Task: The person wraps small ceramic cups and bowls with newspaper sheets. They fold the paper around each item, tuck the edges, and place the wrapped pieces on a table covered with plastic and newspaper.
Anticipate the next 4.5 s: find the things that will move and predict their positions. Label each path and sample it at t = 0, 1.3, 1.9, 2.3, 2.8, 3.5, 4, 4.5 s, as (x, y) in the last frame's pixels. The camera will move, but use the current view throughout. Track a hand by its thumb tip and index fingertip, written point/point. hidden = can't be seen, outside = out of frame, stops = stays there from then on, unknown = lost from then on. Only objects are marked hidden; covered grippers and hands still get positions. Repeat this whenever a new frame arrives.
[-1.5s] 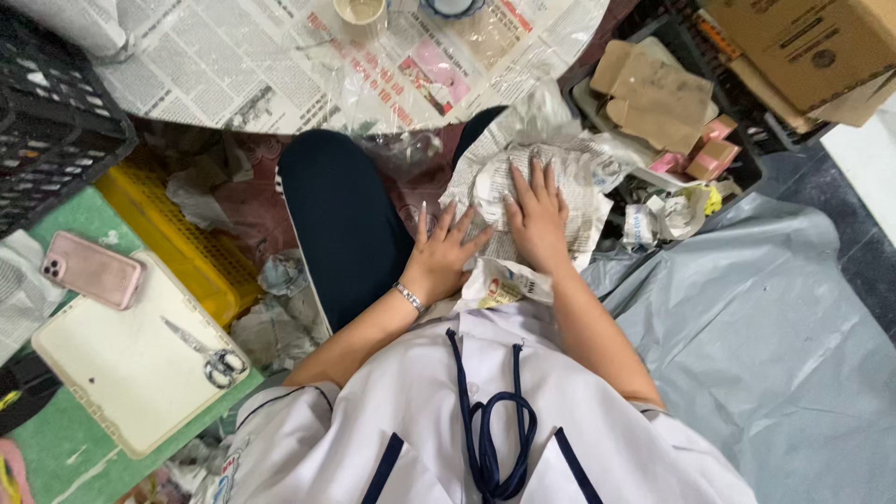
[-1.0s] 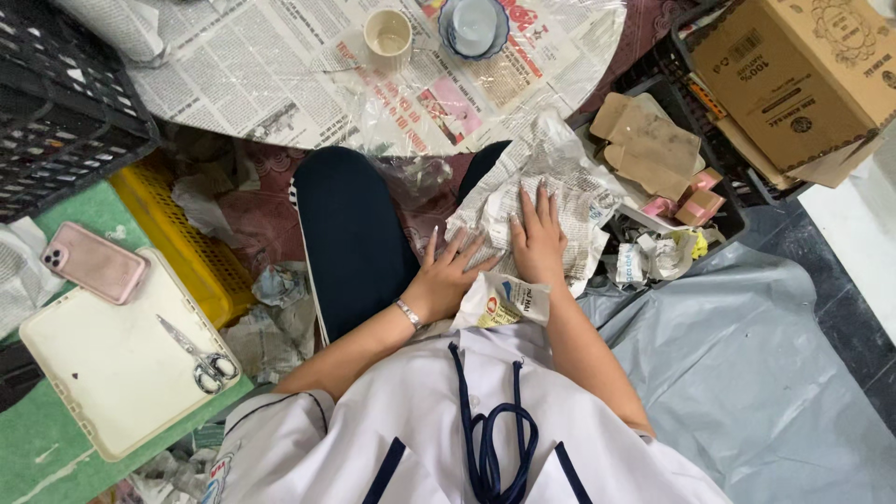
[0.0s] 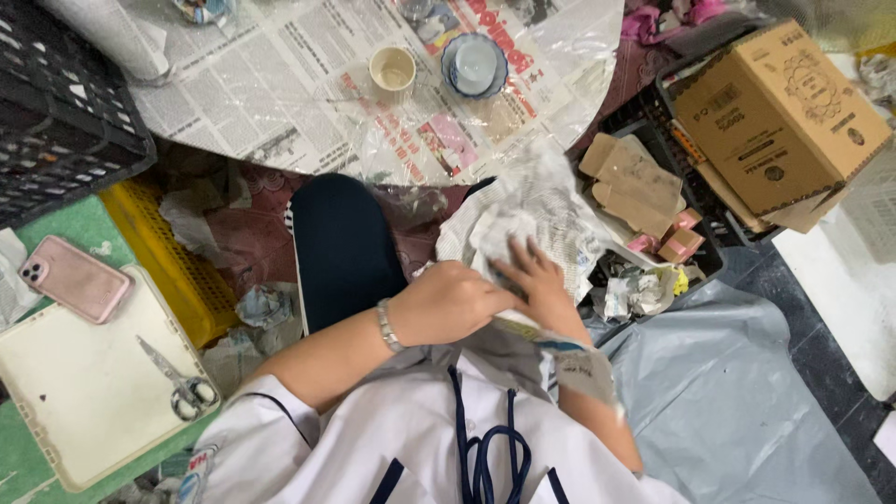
newspaper sheet with yellow and green panels: (521, 259) (523, 263) (512, 258) (483, 151) (428, 28) (424, 59) (409, 67) (401, 39)
left hand: (490, 309)/(511, 304) (480, 303)/(441, 232) (463, 250)/(456, 213) (412, 150)/(404, 112) (340, 42)/(339, 41) (334, 63)/(332, 57) (317, 65)/(327, 77) (340, 55)/(327, 47)
right hand: (507, 298)/(499, 263) (562, 284)/(573, 272) (552, 249)/(590, 233) (557, 111)/(566, 100) (539, 22)/(532, 23) (527, 69)/(528, 74) (505, 71)/(511, 29) (439, 69)/(435, 15)

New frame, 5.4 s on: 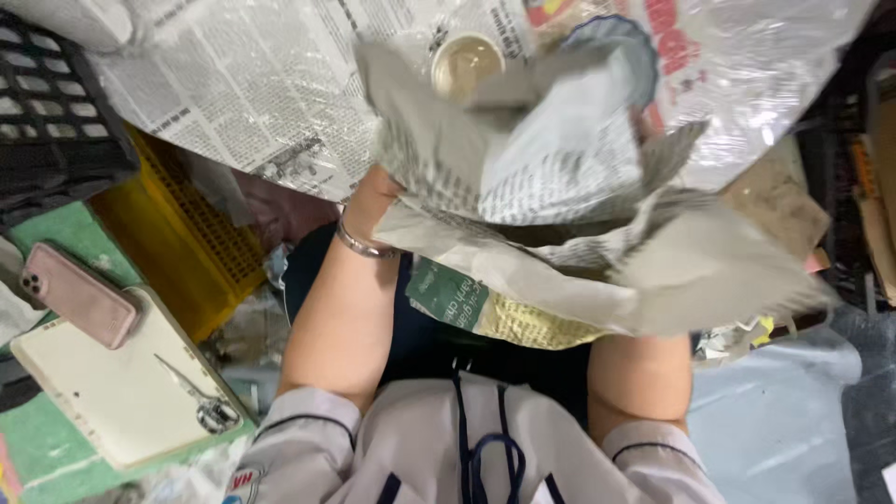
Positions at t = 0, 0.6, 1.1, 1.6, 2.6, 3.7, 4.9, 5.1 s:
newspaper sheet with yellow and green panels: (546, 231) (547, 387) (545, 403) (550, 367) (560, 334) (548, 375) (548, 336) (533, 340)
left hand: (443, 150)/(455, 126) (502, 355)/(507, 345) (466, 379)/(466, 370) (479, 351)/(480, 319) (472, 347)/(492, 331) (506, 411)/(499, 399) (571, 394)/(590, 335) (569, 388)/(583, 332)
right hand: (615, 185)/(697, 111) (585, 326)/(604, 297) (633, 394)/(654, 399) (628, 394)/(642, 393) (642, 338)/(639, 324) (559, 366)/(587, 341) (641, 346)/(663, 338) (535, 387)/(568, 353)

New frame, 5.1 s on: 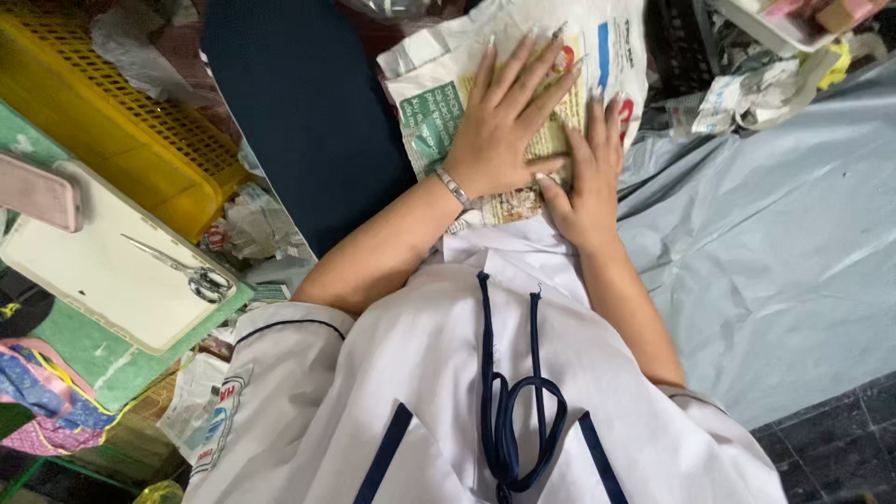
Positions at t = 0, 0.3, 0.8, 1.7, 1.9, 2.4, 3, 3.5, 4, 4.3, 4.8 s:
newspaper sheet with yellow and green panels: (518, 112) (531, 134) (548, 133) (565, 148) (564, 144) (553, 129) (538, 121) (522, 117) (528, 124) (570, 92) (528, 147)
left hand: (578, 166)/(579, 69) (542, 175)/(520, 65) (526, 132)/(514, 72) (547, 188)/(555, 117) (547, 183)/(554, 112) (545, 194)/(555, 121) (522, 170)/(542, 112) (373, 85)/(452, 39) (440, 58)/(519, 77) (442, 98)/(511, 100) (443, 179)/(475, 177)
right hand: (535, 178)/(570, 120) (581, 148)/(615, 90) (664, 127)/(655, 108) (684, 169)/(690, 145) (706, 162)/(693, 123) (761, 163)/(734, 150) (530, 235)/(571, 157) (556, 216)/(589, 137) (564, 222)/(611, 137) (609, 174)/(596, 146) (600, 193)/(576, 177)

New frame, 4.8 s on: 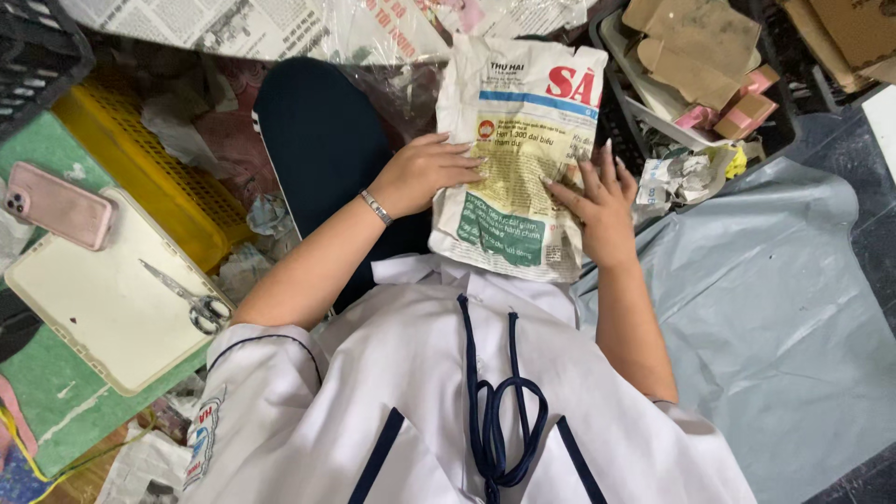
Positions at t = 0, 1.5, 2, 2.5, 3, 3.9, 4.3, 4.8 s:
newspaper sheet with yellow and green panels: (518, 157) outside outside outside outside outside outside outside
left hand: (456, 177)/(480, 174) (440, 27)/outside outside outside outside outside outside outside
right hand: (570, 198)/(552, 183) outside (506, 30)/(516, 11) (582, 30)/(565, 32) outside outside outside outside

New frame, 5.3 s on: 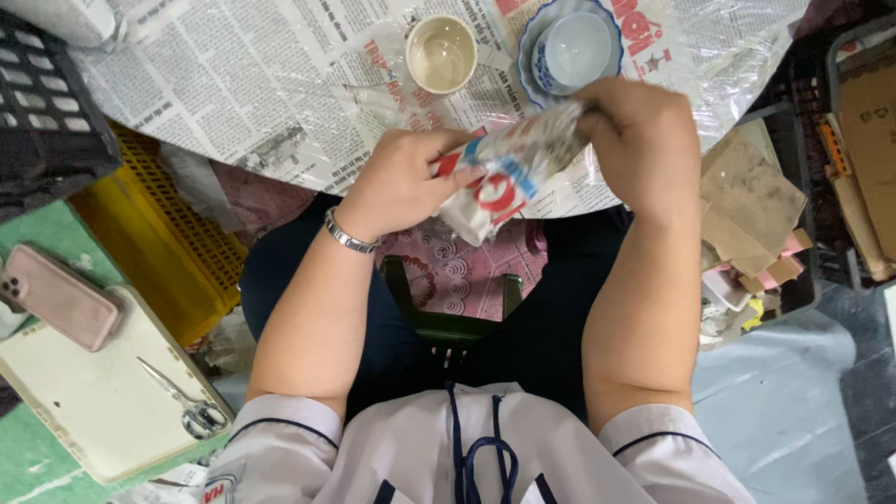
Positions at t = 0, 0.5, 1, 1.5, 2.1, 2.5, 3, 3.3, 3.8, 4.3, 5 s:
newspaper sheet with yellow and green panels: (507, 168) (493, 90) (510, 115) hidden hidden hidden hidden outside outside hidden hidden
left hand: (474, 175)/(473, 140) (470, 155)/(459, 66) (416, 105)/(420, 74) outside (482, 52)/(480, 13) (469, 33)/outside (502, 92)/outside (433, 18)/outside outside (459, 5)/outside (485, 101)/(490, 80)
right hand: (589, 118)/(581, 91) (578, 93)/(594, 59) (575, 107)/(571, 83) (580, 25)/outside (535, 43)/outside (509, 66)/(507, 36) outside outside outside (480, 123)/(512, 60) (499, 74)/(563, 4)

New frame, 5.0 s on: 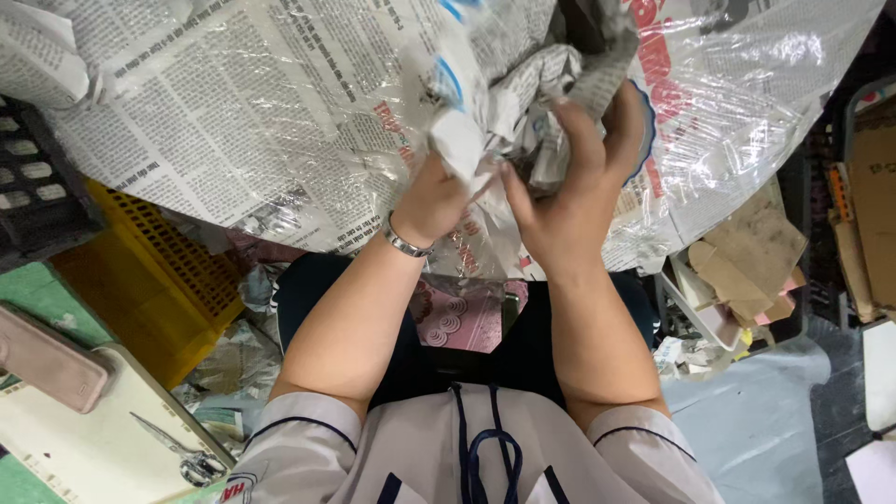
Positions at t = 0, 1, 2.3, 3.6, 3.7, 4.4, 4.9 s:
crumpled newspaper wrapping with blue print: (518, 98) (558, 102) (479, 106) (502, 98) (510, 92) (477, 85) (481, 88)
blue-rimmed ceramic dish: hidden hidden hidden hidden hidden (531, 121) (523, 171)
left hand: (485, 162)/(490, 137) (507, 164)/(490, 69) (344, 86)/(389, 53) (483, 144)/(443, 73) (466, 118)/(449, 64) (411, 105)/(414, 75) (421, 110)/(429, 90)
right hand: (502, 159)/(568, 107) (616, 133)/(624, 115) (641, 100)/(661, 98) (539, 131)/(558, 153) (525, 143)/(548, 164) (531, 125)/(545, 105) (551, 164)/(558, 135)

